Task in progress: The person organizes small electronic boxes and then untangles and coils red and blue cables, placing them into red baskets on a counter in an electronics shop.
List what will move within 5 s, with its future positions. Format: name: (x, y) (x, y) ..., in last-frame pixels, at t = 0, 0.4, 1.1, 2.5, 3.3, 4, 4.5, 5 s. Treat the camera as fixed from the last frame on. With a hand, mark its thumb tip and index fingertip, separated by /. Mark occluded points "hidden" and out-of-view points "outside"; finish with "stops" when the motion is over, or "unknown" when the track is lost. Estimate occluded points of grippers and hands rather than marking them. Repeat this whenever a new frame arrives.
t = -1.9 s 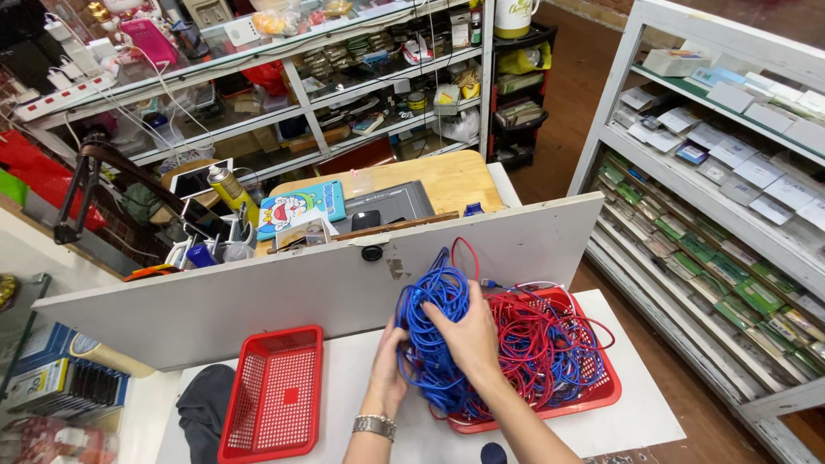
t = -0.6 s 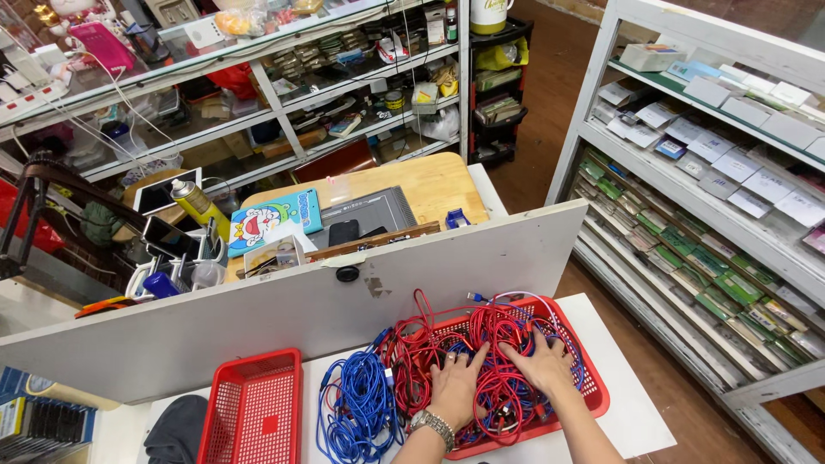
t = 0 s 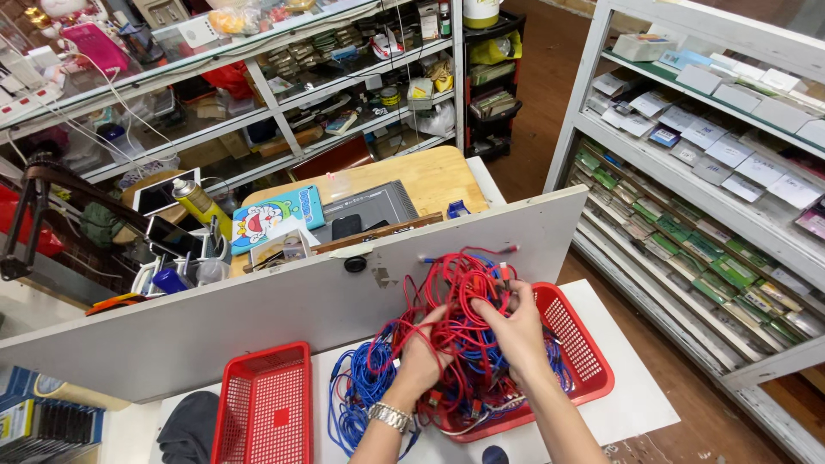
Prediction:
large red basket: (528, 361) (528, 361) (528, 361) (528, 361) (528, 361) (528, 361) (527, 359) (603, 321)
tangle of mostly red cables: (462, 329) (369, 349) (383, 371) (363, 367) stops
loose tangle of blue cables: (554, 361) (554, 361) (510, 364) (403, 379) (414, 370) (397, 374) (372, 365) (372, 365)
left hand: (453, 346)/(449, 306) (352, 370)/(355, 319) (405, 347)/(366, 323) (366, 339)/(354, 327) (352, 346)/(321, 340) (378, 345)/(359, 325) (397, 353)/(368, 327) (437, 360)/(408, 330)
right hand: (476, 303)/(496, 285) (375, 338)/(400, 317) (512, 358)/(545, 335) (354, 412)/(347, 364) (490, 401)/(491, 361) (377, 383)/(373, 347) (555, 353)/(586, 325) (696, 349)/(716, 341)

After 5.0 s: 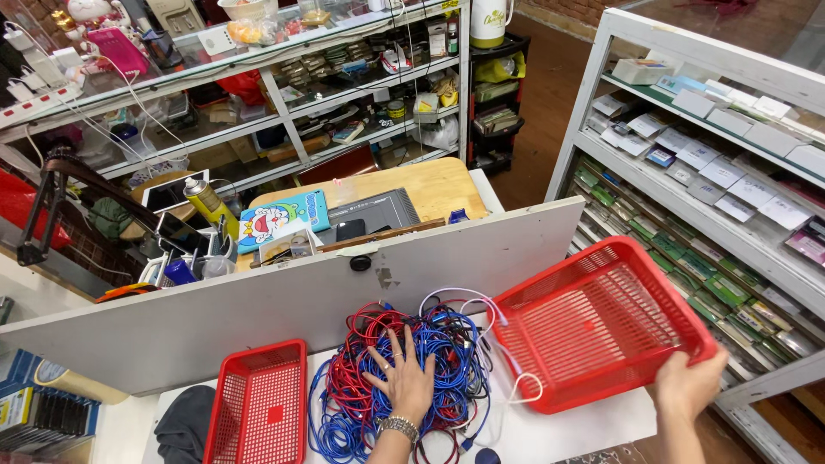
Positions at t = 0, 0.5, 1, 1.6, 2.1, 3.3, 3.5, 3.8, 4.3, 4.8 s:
large red basket: (596, 325) (584, 319) (384, 401) (182, 463) (190, 444) (169, 453) (170, 454) (166, 457) outside outside
small red basket: (260, 405) (260, 405) (260, 405) (312, 393) (296, 405) (290, 402) stops
dark grey cloth: (184, 425) (184, 425) (184, 425) hidden hidden outside outside outside outside outside
left hand: (433, 357)/(406, 326) (422, 327)/(425, 316) (314, 398)/(323, 373) outside/(134, 457) (127, 445)/(161, 443) outside outside outside outside outside
right hand: (684, 355)/(703, 348) (670, 333)/(680, 322) (451, 316)/(449, 303) (319, 402)/(335, 373) (310, 392)/(328, 364) (224, 424)/(240, 395) (225, 420)/(242, 382) (225, 424)/(242, 383) outside/(166, 448) outside

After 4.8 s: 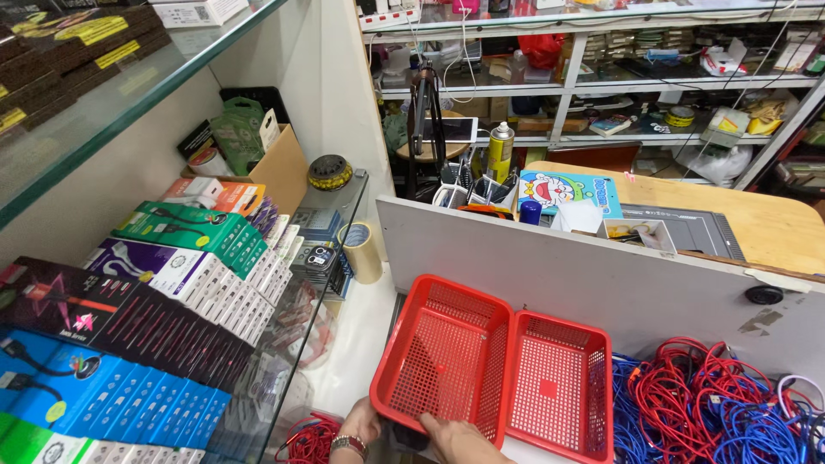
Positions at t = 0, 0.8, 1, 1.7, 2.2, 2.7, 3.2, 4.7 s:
large red basket: (445, 361) (593, 372) stops
dark grey cloth: (402, 432) (466, 322) (545, 345) outside outside outside stops
blue cable: hidden hidden hidden hidden hidden hidden (747, 442) outside
left hand: (387, 380)/(396, 381) (415, 311)/(434, 296) (459, 331)/(465, 313) outside (797, 412)/(799, 411) (725, 409)/(718, 402) (730, 426)/(714, 412) outside
right hand: (435, 443)/(431, 430) (440, 365)/(437, 349) (587, 353)/(563, 342) outside outside (779, 445)/(784, 440) outside/(791, 449) outside

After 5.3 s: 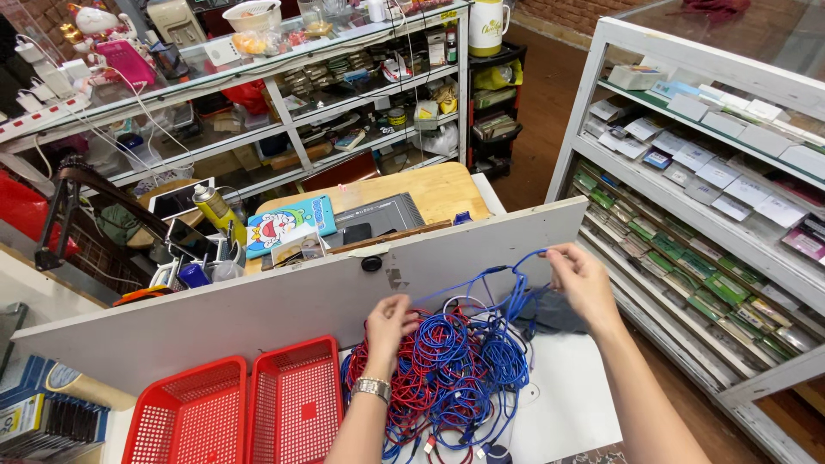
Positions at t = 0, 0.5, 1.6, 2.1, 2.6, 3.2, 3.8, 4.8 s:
blue cable: (496, 277) (485, 295) (363, 291) (428, 332) (332, 327) (438, 263) (410, 316) (410, 325)
left hand: (405, 299)/(399, 294) (456, 282)/(457, 282) (326, 295)/(330, 281) (424, 311)/(434, 315) (298, 304)/(316, 294) (317, 317)/(332, 308) (405, 311)/(414, 304) (396, 327)/(406, 349)
right hand: (547, 258)/(539, 259) (524, 289)/(520, 297) (462, 359)/(463, 341) (433, 346)/(426, 322) (511, 351)/(511, 337) (546, 236)/(527, 243) (460, 339)/(452, 340) (452, 300)/(441, 307)

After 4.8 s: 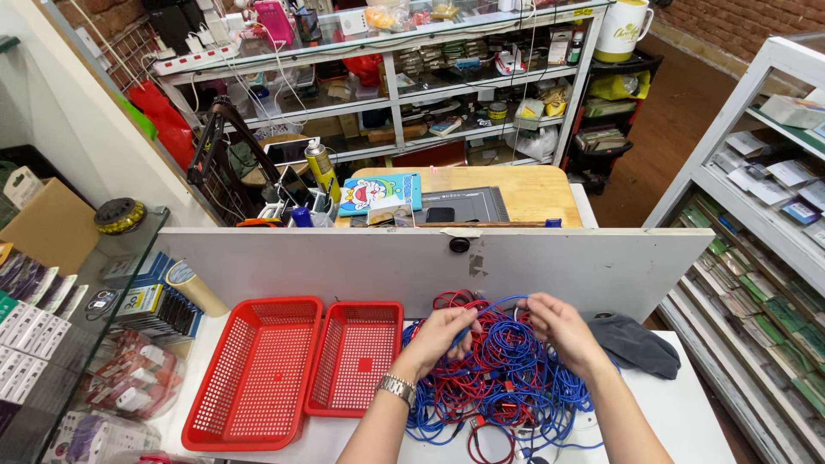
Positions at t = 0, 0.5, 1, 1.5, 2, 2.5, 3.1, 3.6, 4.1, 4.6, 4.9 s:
blue cable: (483, 313) (462, 294) (492, 328) (498, 332) (484, 304) (484, 303) (481, 297) (501, 333) (499, 325) (505, 337) (499, 336)
left hand: (472, 311)/(476, 335) (450, 277)/(463, 280) (477, 322)/(494, 352) (484, 335)/(493, 354) (495, 312)/(502, 314) (475, 294)/(488, 292) (476, 289)/(488, 289) (486, 318)/(490, 339) (493, 330)/(496, 339) (500, 346)/(501, 331) (489, 345)/(488, 325)
right hand: (531, 301)/(517, 306) (480, 370)/(473, 377) (547, 306)/(537, 312) (541, 313)/(519, 325) (494, 373)/(482, 391) (496, 360)/(480, 366) (504, 361)/(489, 365) (538, 330)/(529, 331) (500, 346)/(502, 338) (514, 332)/(515, 324) (507, 346)/(514, 334)

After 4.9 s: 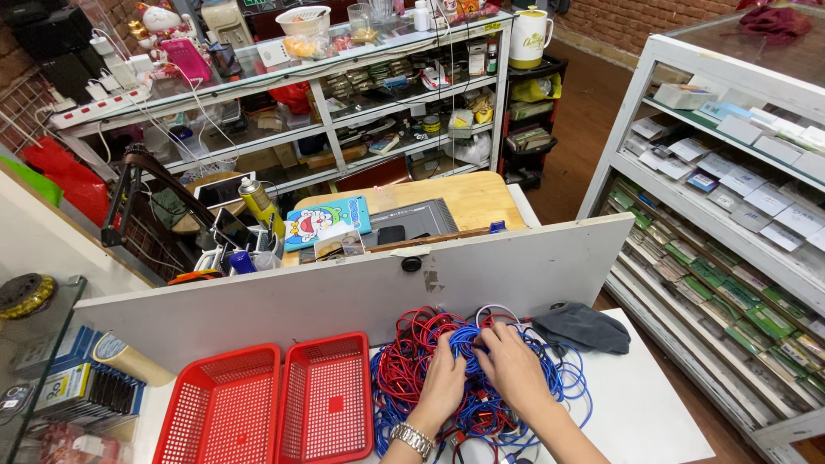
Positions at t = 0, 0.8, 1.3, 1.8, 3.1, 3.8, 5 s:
blue cable: (465, 348) (368, 370) (316, 375) (315, 361) (330, 374) stops
blue cable: hidden hidden hidden hidden (506, 297) (538, 336) (469, 340)
left hand: (460, 357)/(456, 337) (362, 377)/(358, 358) (321, 393)/(327, 385) (326, 373)/(322, 362) (507, 322)/(518, 324) (463, 326)/(462, 329) (457, 329)/(470, 320)
right hand: (476, 355)/(480, 342) (392, 362)/(386, 352) (338, 374)/(340, 363) (335, 360)/(344, 345) (535, 280)/(528, 280) (608, 321)/(615, 295) (516, 326)/(511, 328)

